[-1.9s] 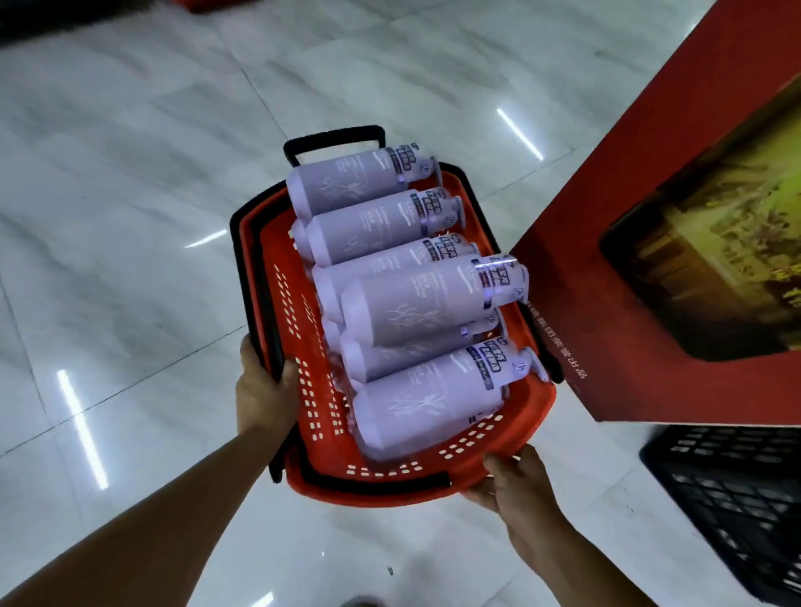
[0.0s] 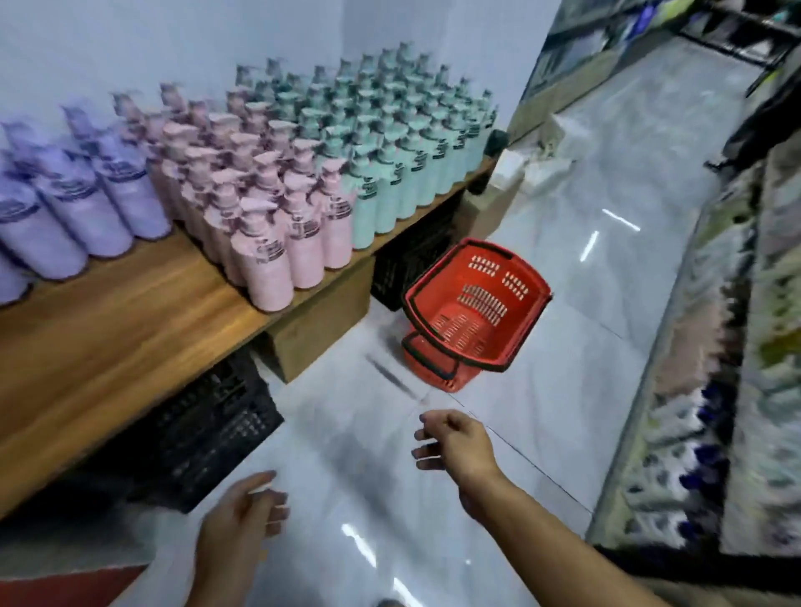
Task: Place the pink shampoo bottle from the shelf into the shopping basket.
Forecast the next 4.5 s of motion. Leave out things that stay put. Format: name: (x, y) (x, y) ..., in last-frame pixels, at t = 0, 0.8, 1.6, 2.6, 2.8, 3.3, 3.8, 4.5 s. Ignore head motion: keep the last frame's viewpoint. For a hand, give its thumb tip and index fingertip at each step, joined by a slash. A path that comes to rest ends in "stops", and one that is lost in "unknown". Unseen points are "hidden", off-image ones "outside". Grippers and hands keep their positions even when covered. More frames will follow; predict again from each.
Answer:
red shopping basket with black handles: (473, 313) (472, 294) (433, 325) (304, 485) (280, 497) (258, 506) (164, 452) (164, 452)
left hand: (261, 499)/(273, 480) (425, 317)/(410, 301) (385, 356)/(359, 320) (203, 535)/(172, 492) (164, 563)/(131, 544) outside (83, 543)/(57, 528) outside
right hand: (431, 426)/(420, 425) (489, 352)/(508, 356) (436, 404)/(455, 404) (398, 413)/(404, 415) (378, 420)/(386, 424) (345, 420)/(353, 423) (256, 386)/(246, 387) (76, 339)/(63, 334)

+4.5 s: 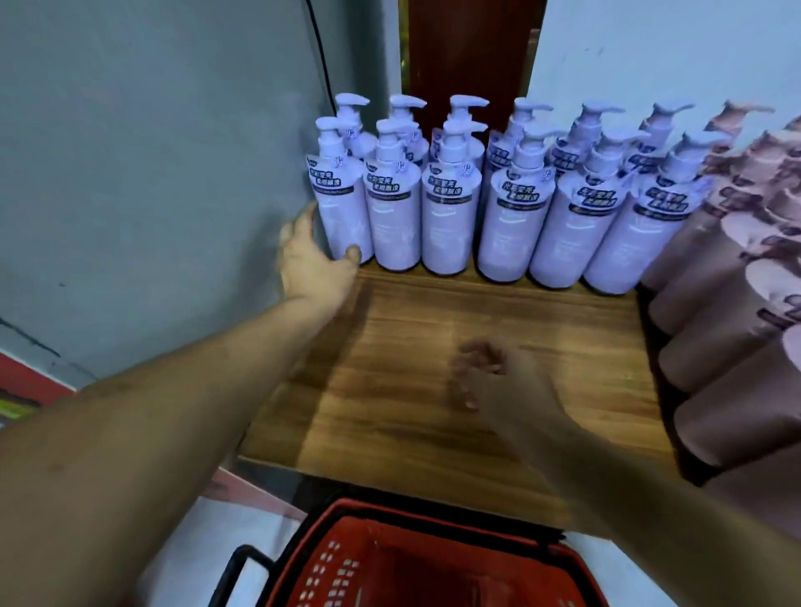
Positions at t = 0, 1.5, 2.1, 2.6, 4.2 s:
purple pump shampoo bottle: (342, 204) (296, 266) (303, 336) (345, 348) outside
purple pump shampoo bottle: (394, 209) (425, 279) (439, 341) (445, 321) outside
left hand: (354, 247)/(315, 205) (308, 209)/(318, 194) (352, 268)/(359, 239) (391, 390)/(336, 318) outside
right hand: (456, 366)/(452, 354) (409, 188)/(411, 176) (423, 255)/(422, 234) (408, 378)/(453, 306) outside/(438, 583)

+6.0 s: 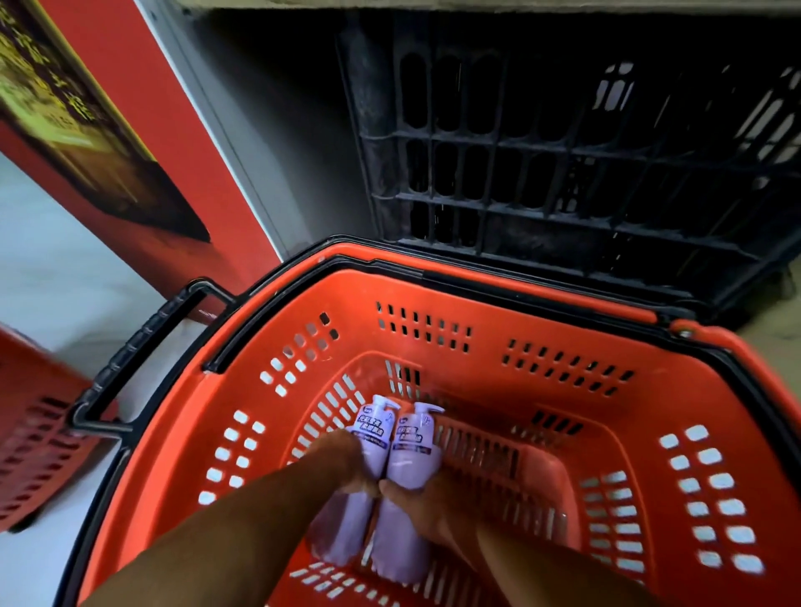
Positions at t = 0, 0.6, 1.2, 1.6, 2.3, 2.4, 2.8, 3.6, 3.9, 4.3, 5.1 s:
purple pump shampoo bottle: (353, 488) (366, 457) stops
purple pump shampoo bottle: (407, 494) (417, 479) stops
left hand: (378, 494)/(350, 471) (406, 292)/(406, 265) outside outside outside outside outside outside outside outside unknown
right hand: (379, 478)/(421, 433) (372, 345)/(390, 329) outside outside outside outside outside outside outside outside unknown

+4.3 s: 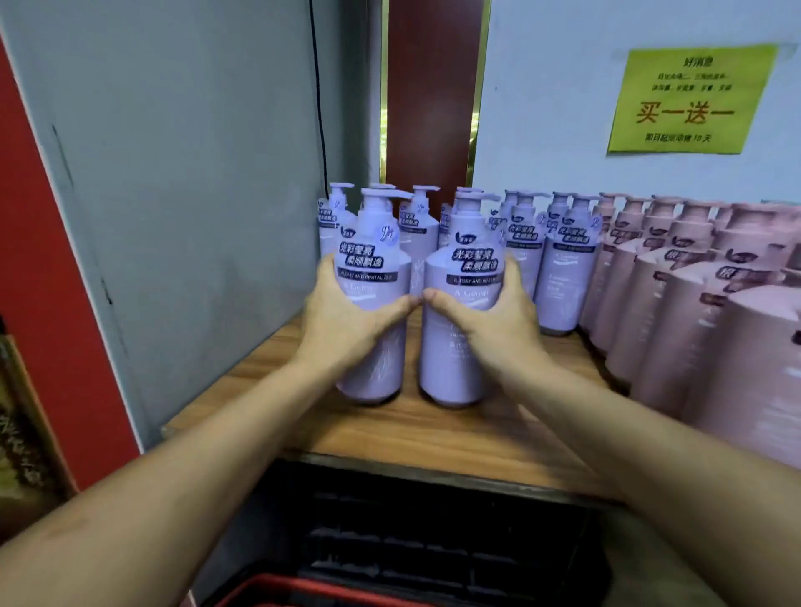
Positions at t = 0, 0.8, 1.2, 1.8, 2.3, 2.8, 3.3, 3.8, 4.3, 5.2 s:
purple pump shampoo bottle: (373, 304) outside outside outside outside outside outside outside stops
purple pump shampoo bottle: (459, 310) outside outside outside outside outside outside outside stops
purple pump shampoo bottle: (523, 250) (523, 250) (523, 250) (523, 250) (523, 250) (523, 250) (523, 250) (523, 250) (523, 250) (514, 269)
left hand: (424, 296)/(363, 260) (409, 544)/(322, 465) outside outside outside outside outside outside (411, 400)/(404, 406) (550, 264)/(498, 232)
right hand: (421, 289)/(483, 250) (410, 533)/(476, 465) outside outside outside outside outside outside (407, 397)/(411, 387) (509, 326)/(531, 313)

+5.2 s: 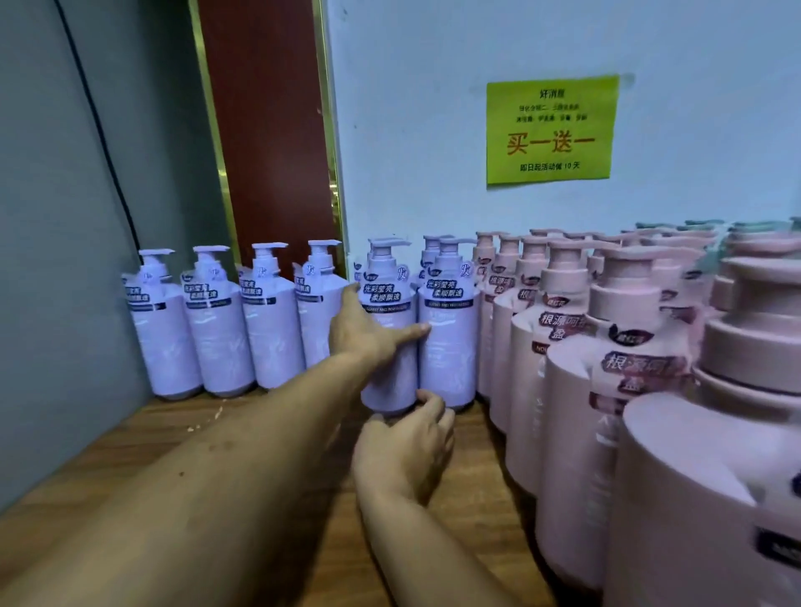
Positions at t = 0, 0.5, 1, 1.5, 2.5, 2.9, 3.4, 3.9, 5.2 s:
purple pump shampoo bottle: (388, 335) (256, 386) (251, 389) (242, 386) (223, 397) (171, 491) outside hidden hidden
purple pump shampoo bottle: (448, 332) (444, 332) (452, 312) (431, 326) (388, 451) (367, 511) (271, 597) hidden hidden
left hand: (428, 325)/(364, 290) (306, 372)/(235, 329) (300, 379)/(212, 319) (296, 375)/(203, 321) (274, 382)/(180, 329) (260, 468)/(178, 380) outside/(39, 441) unknown
right hand: (384, 420)/(413, 394) (384, 410)/(450, 385) (403, 353)/(484, 346) (395, 360)/(459, 354) (297, 486)/(418, 350) (261, 553)/(408, 382) outside/(340, 430) unknown

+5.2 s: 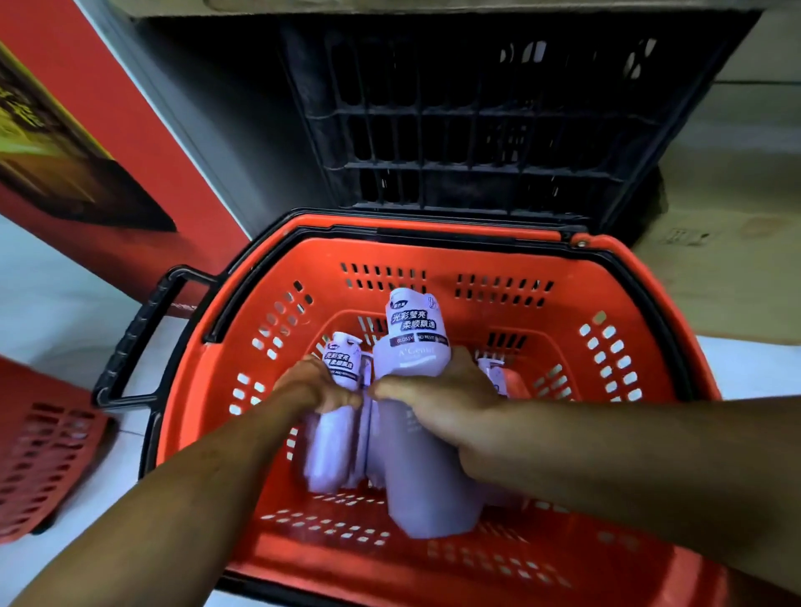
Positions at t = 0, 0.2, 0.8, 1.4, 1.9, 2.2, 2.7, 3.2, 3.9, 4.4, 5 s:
purple pump shampoo bottle: (423, 419) (435, 413) (436, 403) (378, 412) (378, 407) (378, 407) hidden hidden hidden hidden hidden
left hand: (367, 400)/(332, 383) (371, 400)/(330, 392) (336, 383)/(323, 368) (334, 404)/(333, 390) (341, 403)/(340, 372) (349, 266)/(353, 240) outside outside outside outside outside
right hand: (367, 385)/(398, 365) (379, 380)/(414, 358) (388, 380)/(417, 371) (351, 388)/(391, 373) (383, 397)/(400, 378) (347, 55)/(307, 66) outside outside outside outside outside

